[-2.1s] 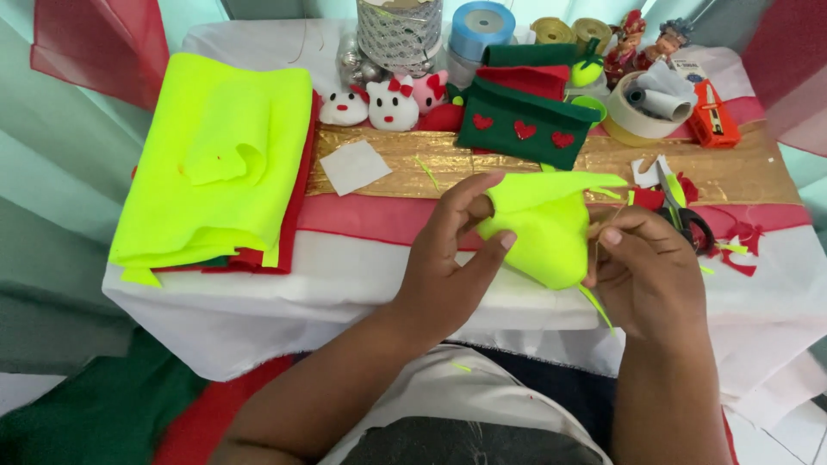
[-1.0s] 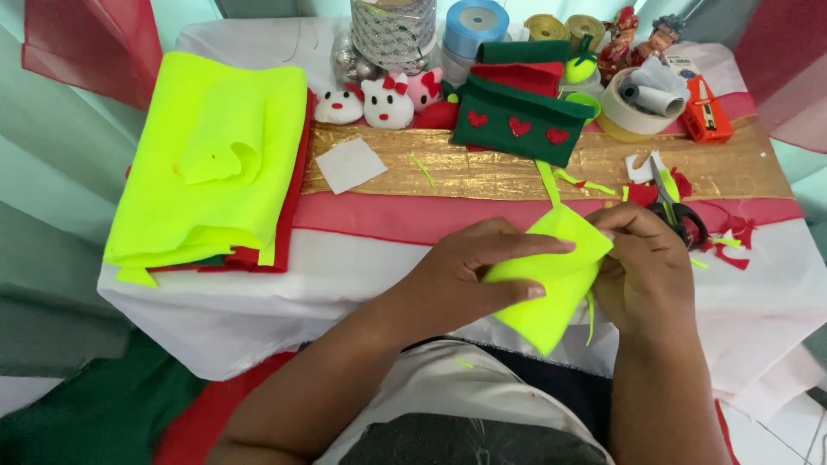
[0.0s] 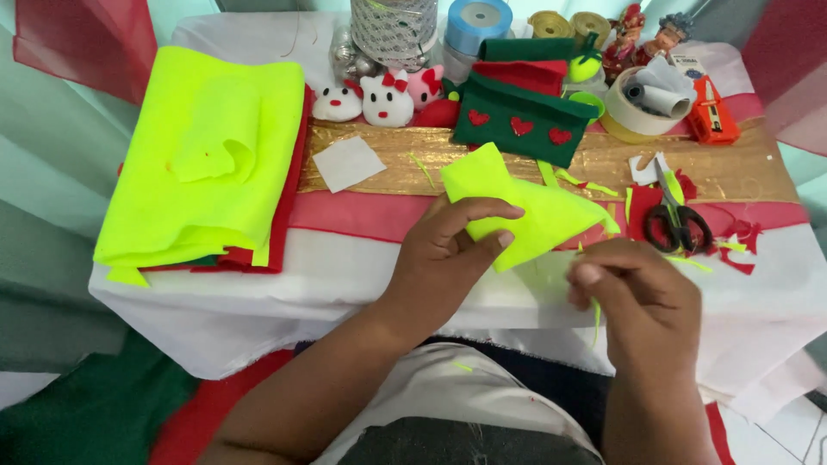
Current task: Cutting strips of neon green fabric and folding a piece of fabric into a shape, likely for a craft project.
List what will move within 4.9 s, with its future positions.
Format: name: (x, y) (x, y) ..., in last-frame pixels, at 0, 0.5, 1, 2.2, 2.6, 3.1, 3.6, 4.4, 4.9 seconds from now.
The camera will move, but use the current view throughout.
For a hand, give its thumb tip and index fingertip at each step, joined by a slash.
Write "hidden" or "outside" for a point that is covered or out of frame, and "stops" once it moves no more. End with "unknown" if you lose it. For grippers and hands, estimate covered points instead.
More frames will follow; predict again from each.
small neon green felt piece: (530, 213) (534, 231) (535, 239) (540, 256) (533, 291) (524, 268) (536, 261) (550, 256) (551, 254)
sewing needle with thread: (571, 252) (536, 259) (539, 273) hidden hidden hidden (545, 234) (522, 241) (523, 241)
left hand: (508, 238)/(516, 218) (513, 240)/(530, 209) (487, 236)/(504, 197) (510, 233)/(484, 151) (532, 272)/(532, 185) (514, 229)/(514, 234) (517, 232)/(516, 224) (509, 228)/(511, 219) (509, 227)/(511, 222)
right hand: (583, 270)/(581, 272) (549, 271)/(552, 268) (558, 280)/(559, 281) (642, 294)/(637, 288) (551, 255)/(554, 268) (565, 234)/(564, 239) (557, 246)/(545, 243) (541, 243)/(522, 242) (543, 244)/(528, 243)

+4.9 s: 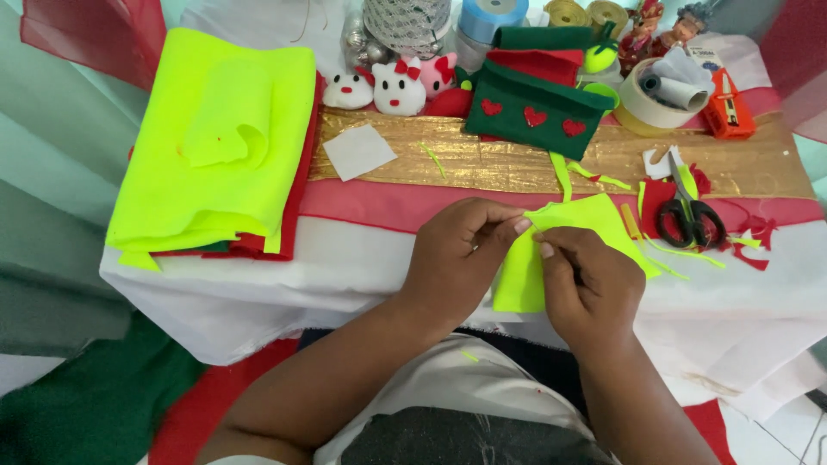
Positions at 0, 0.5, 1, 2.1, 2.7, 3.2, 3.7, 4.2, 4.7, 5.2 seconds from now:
small neon green felt piece: (562, 245) (563, 245) (565, 243) (564, 244) (570, 234) (546, 263) (542, 267) (542, 288) (564, 251) (518, 261)
sewing needle with thread: (534, 232) (535, 232) (534, 235) (536, 235) (534, 245) (532, 255) (534, 251) (555, 223) (660, 69) (627, 76)
left hand: (521, 218)/(522, 213) (521, 222)/(523, 215) (520, 232)/(521, 222) (519, 232)/(521, 227) (531, 246)/(528, 238) (517, 236)/(520, 225) (524, 239)/(525, 230) (531, 253)/(535, 256) (525, 219)/(521, 218) (491, 186)/(490, 194)
right hand: (554, 236)/(539, 235) (554, 237)/(538, 237) (556, 238)/(537, 240) (563, 239)/(543, 236) (553, 241)/(538, 239) (539, 270)/(557, 240) (533, 262)/(552, 233) (552, 235)/(543, 229) (663, 71)/(661, 78) (641, 78)/(633, 82)

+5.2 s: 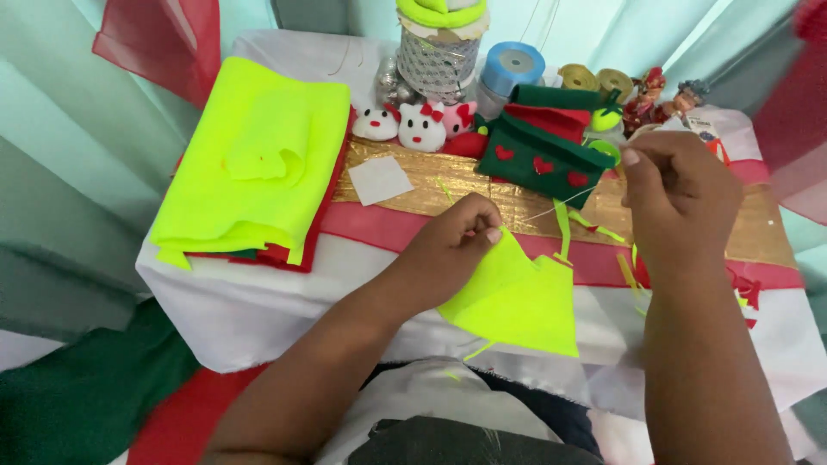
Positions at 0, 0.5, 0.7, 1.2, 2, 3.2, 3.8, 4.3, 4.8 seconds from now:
small neon green felt piece: (517, 300) (513, 310) (514, 310) (511, 315) (502, 324) (517, 316) (507, 324) (506, 333) (504, 336)
sewing needle with thread: (623, 150) (608, 160) (602, 186) (568, 216) (523, 254) hidden (527, 251) hidden hidden
left hand: (498, 230)/(497, 237) (489, 238)/(498, 235) (487, 239)/(492, 246) (493, 240)/(504, 246) (494, 237)/(505, 243) (555, 249)/(565, 256) (514, 241)/(528, 244) (518, 241)/(528, 245) (517, 247)/(530, 251)
right hand: (634, 153)/(628, 155) (621, 154)/(610, 156) (610, 192)/(605, 193) (538, 246)/(531, 243) (529, 256)/(529, 246) (552, 251)/(550, 238) (541, 266)/(538, 249) (541, 266)/(536, 249) (546, 262)/(536, 253)

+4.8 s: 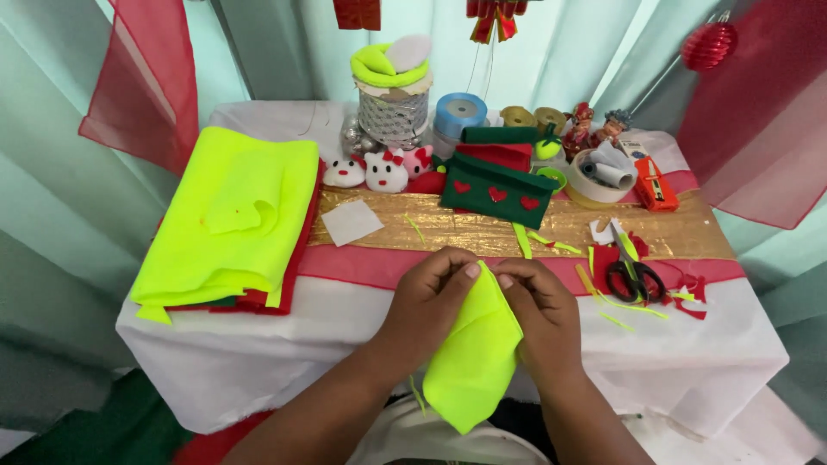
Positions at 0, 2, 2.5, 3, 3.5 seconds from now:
left hand: (473, 265)/(486, 267) (475, 271)/(485, 276) (480, 268)/(489, 276) (480, 268)/(489, 276) (482, 271)/(487, 285)
right hand: (503, 276)/(493, 269) (454, 306)/(469, 323) (710, 283)/(710, 287) unknown

